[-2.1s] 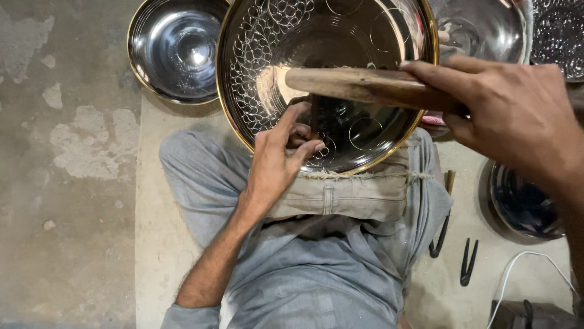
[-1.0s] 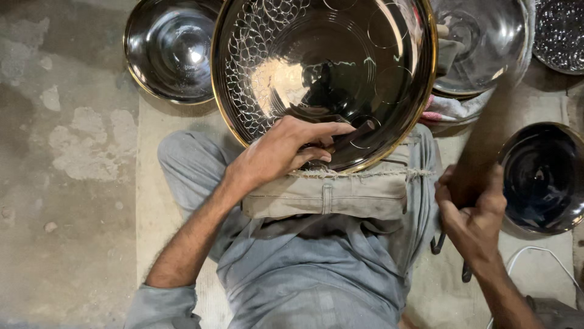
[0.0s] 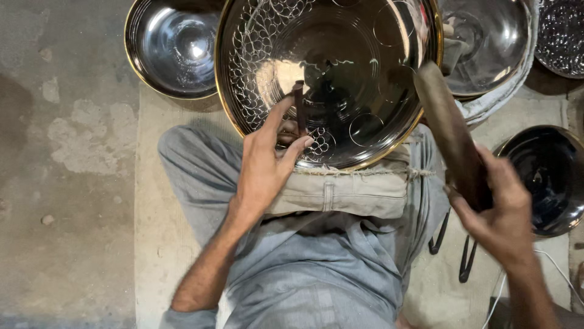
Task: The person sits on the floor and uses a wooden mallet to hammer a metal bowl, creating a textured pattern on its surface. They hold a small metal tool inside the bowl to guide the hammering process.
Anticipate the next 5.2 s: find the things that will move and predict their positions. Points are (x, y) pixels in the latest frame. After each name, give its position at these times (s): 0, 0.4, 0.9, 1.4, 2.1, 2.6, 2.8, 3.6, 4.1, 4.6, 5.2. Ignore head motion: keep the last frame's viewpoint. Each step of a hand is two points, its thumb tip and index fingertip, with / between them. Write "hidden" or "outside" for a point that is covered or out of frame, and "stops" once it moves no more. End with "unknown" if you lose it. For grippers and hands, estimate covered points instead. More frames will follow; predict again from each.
wooden mallet: (454, 137) (399, 70) (381, 82) (442, 105) (460, 168) (476, 132) (428, 134) (413, 94) (351, 47) (375, 47) (412, 54)
small dark metal punch: (300, 111) (294, 113) (294, 114) (351, 127) (359, 144) (350, 130) (351, 132) (304, 114) (296, 117) (306, 113) (319, 116)
left hand: (311, 139)/(294, 96) (309, 137)/(288, 103) (307, 134)/(289, 102) (334, 153)/(358, 110) (334, 156)/(367, 131) (333, 153)/(355, 114) (333, 153)/(357, 114) (318, 137)/(296, 101) (313, 139)/(287, 105) (314, 138)/(300, 99) (322, 142)/(314, 103)
right hand: (451, 189)/(473, 144) (451, 109)/(450, 60) (448, 92)/(416, 50) (440, 163)/(471, 117) (442, 183)/(474, 150) (452, 175)/(480, 137) (454, 172)/(468, 130) (459, 141)/(452, 87) (420, 62)/(397, 17) (428, 78)/(415, 19) (465, 108)/(435, 57)

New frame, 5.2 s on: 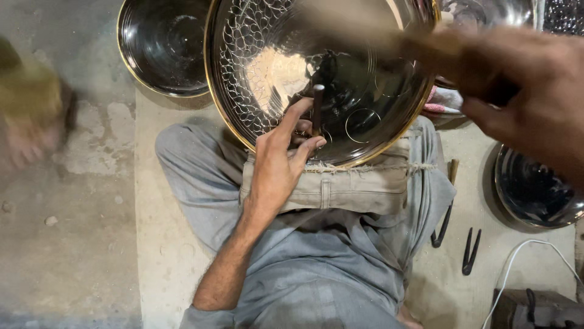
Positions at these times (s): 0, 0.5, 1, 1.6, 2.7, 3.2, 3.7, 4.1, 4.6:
wooden mallet: (411, 44) (418, 100) (421, 148) (443, 166) (452, 156) (423, 105) (408, 78) (391, 72) (396, 79)
small dark metal punch: (317, 111) (334, 113) (352, 135) (350, 116) (361, 136) (336, 110) (311, 107) (307, 112) (319, 113)
left hand: (320, 138)/(311, 98) (329, 143)/(331, 98) (335, 156)/(359, 118) (336, 143)/(355, 102) (335, 149)/(363, 116) (329, 140)/(334, 99) (323, 134)/(307, 96) (320, 136)/(301, 98) (325, 140)/(313, 100)
right hand: (466, 99)/(434, 47) (452, 153)/(447, 90) (442, 191)/(457, 150) (436, 205)/(461, 168) (449, 172)/(468, 136) (456, 145)/(458, 92) (462, 117)/(446, 68) (452, 84)/(417, 45) (458, 111)/(436, 60)

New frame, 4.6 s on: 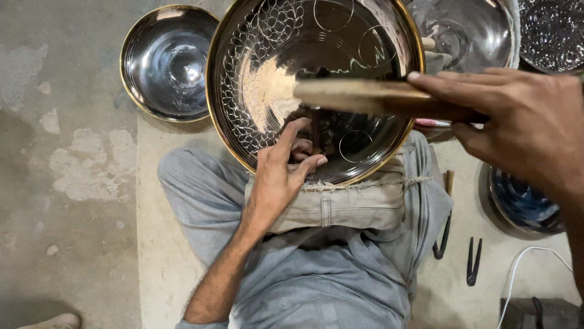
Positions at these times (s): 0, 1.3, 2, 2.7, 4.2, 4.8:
wooden mallet: (388, 98) (436, 171) (433, 176) (429, 156) (417, 41) (393, 78)
small dark metal punch: (316, 133) (353, 151) (361, 158) (356, 150) (298, 134) (315, 131)
left hand: (324, 158)/(309, 120) (334, 169)/(358, 134) (335, 170)/(367, 143) (333, 166)/(362, 138) (318, 151)/(294, 122) (323, 154)/(307, 117)
right hand: (449, 125)/(424, 80) (443, 210)/(457, 170) (445, 211)/(462, 175) (447, 187)/(460, 162) (447, 84)/(409, 30) (462, 103)/(425, 45)

